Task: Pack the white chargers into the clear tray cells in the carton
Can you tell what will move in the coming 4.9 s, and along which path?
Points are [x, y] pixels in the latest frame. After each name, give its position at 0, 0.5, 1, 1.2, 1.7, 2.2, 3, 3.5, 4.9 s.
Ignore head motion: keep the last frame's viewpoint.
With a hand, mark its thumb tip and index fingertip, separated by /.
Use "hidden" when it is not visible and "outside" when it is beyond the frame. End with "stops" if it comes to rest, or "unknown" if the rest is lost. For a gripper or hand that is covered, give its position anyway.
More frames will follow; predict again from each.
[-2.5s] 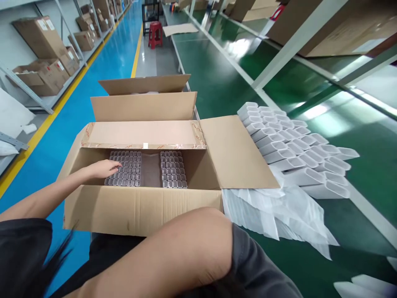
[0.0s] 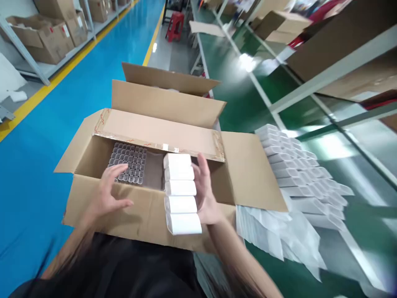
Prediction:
left hand: [135, 202]/[128, 168] [172, 265]/[164, 205] [171, 293]/[178, 245] [169, 288]/[176, 245] [164, 274]/[170, 240] [162, 267]/[168, 236] [159, 255]/[165, 231] [152, 224]/[158, 226] [173, 251]/[182, 233]
right hand: [181, 208]/[197, 155] [180, 245]/[171, 188] [180, 229]/[167, 200] [188, 242]/[170, 202] [189, 247]/[173, 209] [201, 250]/[174, 208] [188, 247]/[170, 206] [191, 241]/[164, 203] [204, 253]/[171, 212]

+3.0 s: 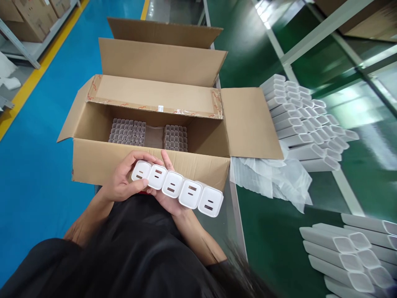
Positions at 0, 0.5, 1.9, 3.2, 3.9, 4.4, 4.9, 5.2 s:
row of five white charger shells: [173, 185] [171, 183] [170, 170] [190, 185] [164, 179] [164, 143] [154, 137] [155, 151]
left hand: [150, 180]/[154, 161] [144, 162]/[149, 164] [164, 182]/[169, 162] [189, 195]/[189, 178] [160, 191]/[160, 173] [118, 156]/[116, 137] [114, 147]/[115, 143] [115, 151]/[116, 144]
right hand: [176, 174]/[162, 151] [179, 172]/[157, 151] [190, 177]/[163, 157] unknown

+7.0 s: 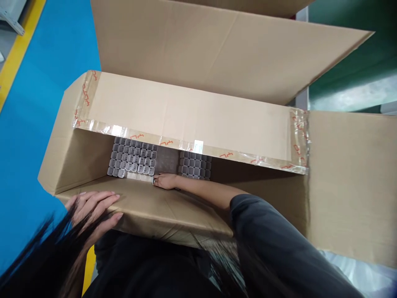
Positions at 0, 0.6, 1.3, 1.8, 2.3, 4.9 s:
right hand: [158, 184]/[158, 187] [142, 169]/[130, 175] [142, 174]/[135, 177] [151, 172]/[143, 173] [139, 176]/[132, 181] unknown

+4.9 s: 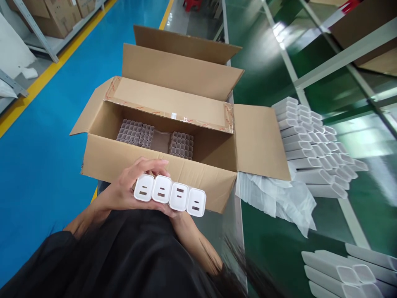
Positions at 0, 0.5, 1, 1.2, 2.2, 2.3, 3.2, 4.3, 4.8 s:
row of four white charger shells: [171, 193] [169, 195] [162, 192] [162, 191] [162, 187] [163, 189] [183, 147] [162, 158] hidden
left hand: [162, 211]/[167, 162] [163, 214]/[168, 171] [158, 207]/[164, 171] [156, 206]/[162, 170] [154, 198]/[158, 163] [153, 197]/[159, 164] [134, 152]/[136, 144] [132, 154]/[137, 148] [132, 154]/[138, 147]

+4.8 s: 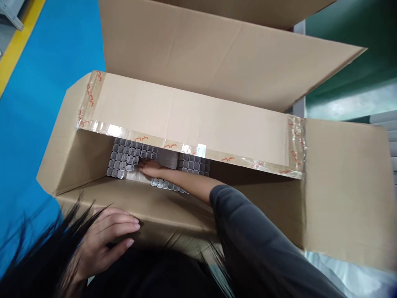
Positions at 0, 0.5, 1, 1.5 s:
single white charger shell: [142, 164] [132, 174] [149, 196] [151, 198]
left hand: [128, 235]/[138, 229] [127, 234]/[136, 227] [156, 222]/[141, 198] [161, 222]/[144, 193]
right hand: [143, 171]/[140, 171] [137, 177]/[132, 170] [156, 207]/[135, 187] [155, 202]/[137, 193]

